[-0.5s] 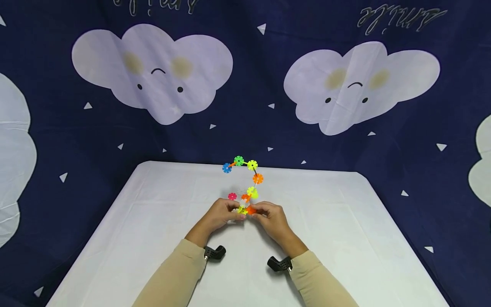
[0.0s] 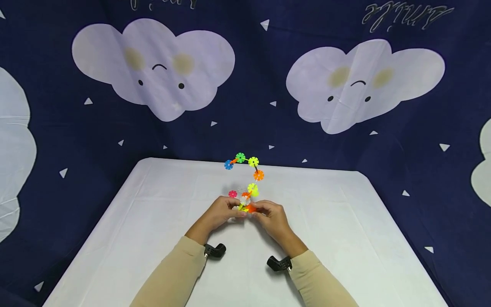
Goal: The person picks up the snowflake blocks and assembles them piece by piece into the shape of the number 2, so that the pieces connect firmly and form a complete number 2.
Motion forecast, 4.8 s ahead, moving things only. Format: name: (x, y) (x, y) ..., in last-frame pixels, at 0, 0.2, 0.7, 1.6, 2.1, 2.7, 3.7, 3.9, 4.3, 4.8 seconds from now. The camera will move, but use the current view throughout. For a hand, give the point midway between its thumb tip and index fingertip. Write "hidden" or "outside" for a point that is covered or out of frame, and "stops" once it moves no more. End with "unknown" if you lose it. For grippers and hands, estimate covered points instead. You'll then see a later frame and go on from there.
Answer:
multicolored snowflake block chain: (252, 188) (253, 184) (249, 178) (231, 168) (232, 168) (234, 170) (247, 180) (248, 181) (250, 181) (251, 186)
orange snowflake block: (252, 208) (251, 205) (248, 199) (236, 187) (237, 189) (239, 191) (246, 198) (246, 199) (247, 201) (247, 205)
orange snowflake block: hidden hidden hidden (229, 202) (230, 203) (245, 197) (255, 200) (255, 201) stops
left hand: (246, 211) (247, 208) (244, 202) (232, 190) (234, 191) (235, 193) (241, 202) (241, 203) stops
right hand: (252, 210) (253, 208) (253, 204) (235, 208) (230, 204) (244, 202) (257, 201) (256, 201) (254, 203) (255, 205)

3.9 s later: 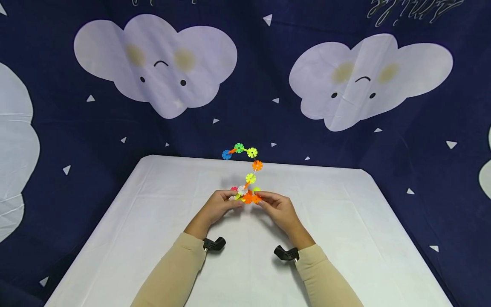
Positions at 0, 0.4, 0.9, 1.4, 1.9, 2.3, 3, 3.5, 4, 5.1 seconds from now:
multicolored snowflake block chain: (250, 178) (252, 179) (253, 184) (258, 189) (253, 188) (251, 189) (242, 189) (238, 183) stops
orange snowflake block: (257, 199) (257, 200) (257, 202) (258, 205) (257, 204) (256, 204) (251, 201) (247, 194) stops

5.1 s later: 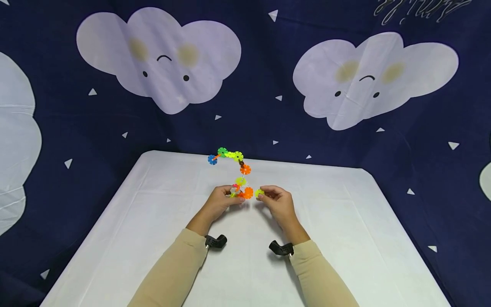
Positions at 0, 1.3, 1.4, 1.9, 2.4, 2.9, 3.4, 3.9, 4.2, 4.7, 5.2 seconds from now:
yellow snowflake block: (259, 193) (254, 196) (255, 196) (255, 198) (255, 192) (249, 183) stops
orange snowflake block: (250, 191) (250, 191) (250, 191) (250, 191) (250, 191) (250, 191) (249, 190) (251, 189) (257, 188) (261, 187) (262, 186)
left hand: (243, 199) (246, 198) (245, 199) (246, 200) (244, 197) (239, 190) stops
right hand: (260, 193) (256, 198) (256, 198) (256, 199) (259, 193) (257, 195) (248, 193) (253, 189) (260, 185) stops

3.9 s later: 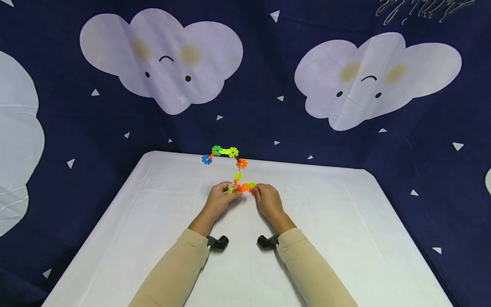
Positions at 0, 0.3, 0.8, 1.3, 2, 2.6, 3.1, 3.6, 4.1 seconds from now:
multicolored snowflake block chain: (238, 177) (239, 177) (239, 177) (239, 178) (243, 183) (245, 186) (241, 178) (226, 171) (226, 171)
orange snowflake block: (245, 188) (245, 188) (245, 188) (246, 189) (248, 194) (247, 196) (246, 190) (236, 180) (236, 181)
yellow snowflake block: (252, 185) (252, 185) (252, 186) (253, 187) (255, 193) (254, 195) (253, 188) (242, 177) (242, 177)
orange snowflake block: (252, 189) (259, 188) (262, 188) (263, 187) (262, 191) (261, 194) (260, 186) (249, 174) (248, 173)
left hand: (241, 191) (241, 192) (242, 193) (242, 193) (244, 195) (243, 198) (242, 192) (233, 184) (233, 185)
right hand: (255, 190) (262, 186) (265, 188) (265, 188) (264, 193) (263, 196) (265, 190) (259, 193) (248, 187)

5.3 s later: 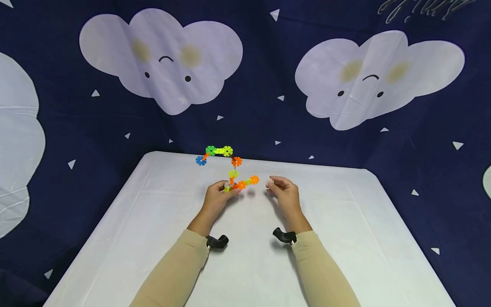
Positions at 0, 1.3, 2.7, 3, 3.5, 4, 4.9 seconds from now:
multicolored snowflake block chain: (233, 174) (241, 180) (222, 169) (223, 169) (233, 175) (237, 178) (239, 183)
orange snowflake block: (241, 185) (246, 191) (232, 179) (233, 179) (241, 187) (243, 190) (243, 193)
yellow snowflake block: (248, 182) (253, 190) (238, 175) (239, 176) (247, 185) (250, 189) (249, 192)
orange snowflake block: (254, 180) (259, 189) (245, 172) (245, 173) (254, 183) (256, 187) (256, 191)
white snowflake block: (269, 183) (267, 188) (251, 168) (252, 170) (261, 181) (264, 185) (264, 190)
pink snowflake block: hidden hidden (236, 189) (246, 187) (272, 183) (272, 183) (271, 188)
left hand: (238, 188) (242, 194) (229, 181) (231, 183) (238, 190) (240, 193) (240, 197)
right hand: (270, 180) (267, 185) (235, 190) (247, 186) (275, 182) (275, 183) (272, 189)

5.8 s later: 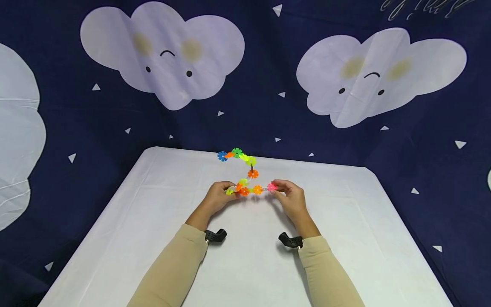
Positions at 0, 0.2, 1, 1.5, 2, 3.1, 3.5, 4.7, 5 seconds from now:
orange snowflake block: (244, 192) (244, 190) (243, 191) (244, 192) (245, 191) (248, 192) (249, 191) (249, 196) (250, 202)
yellow snowflake block: (251, 191) (251, 189) (250, 190) (250, 191) (251, 190) (254, 190) (256, 190) (256, 196) (257, 202)
orange snowflake block: (258, 189) (258, 188) (257, 189) (257, 190) (258, 189) (260, 188) (262, 189) (264, 196) (264, 202)
white snowflake block: (265, 188) (264, 187) (265, 189) (265, 190) (265, 187) (268, 187) (269, 187) (272, 195) (272, 201)
pink snowflake block: (272, 188) (271, 186) (271, 188) (272, 188) (272, 185) (274, 183) (276, 183) (278, 193) (279, 201)
right hand: (273, 187) (273, 186) (272, 188) (272, 189) (273, 184) (274, 182) (275, 182) (276, 194) (276, 201)

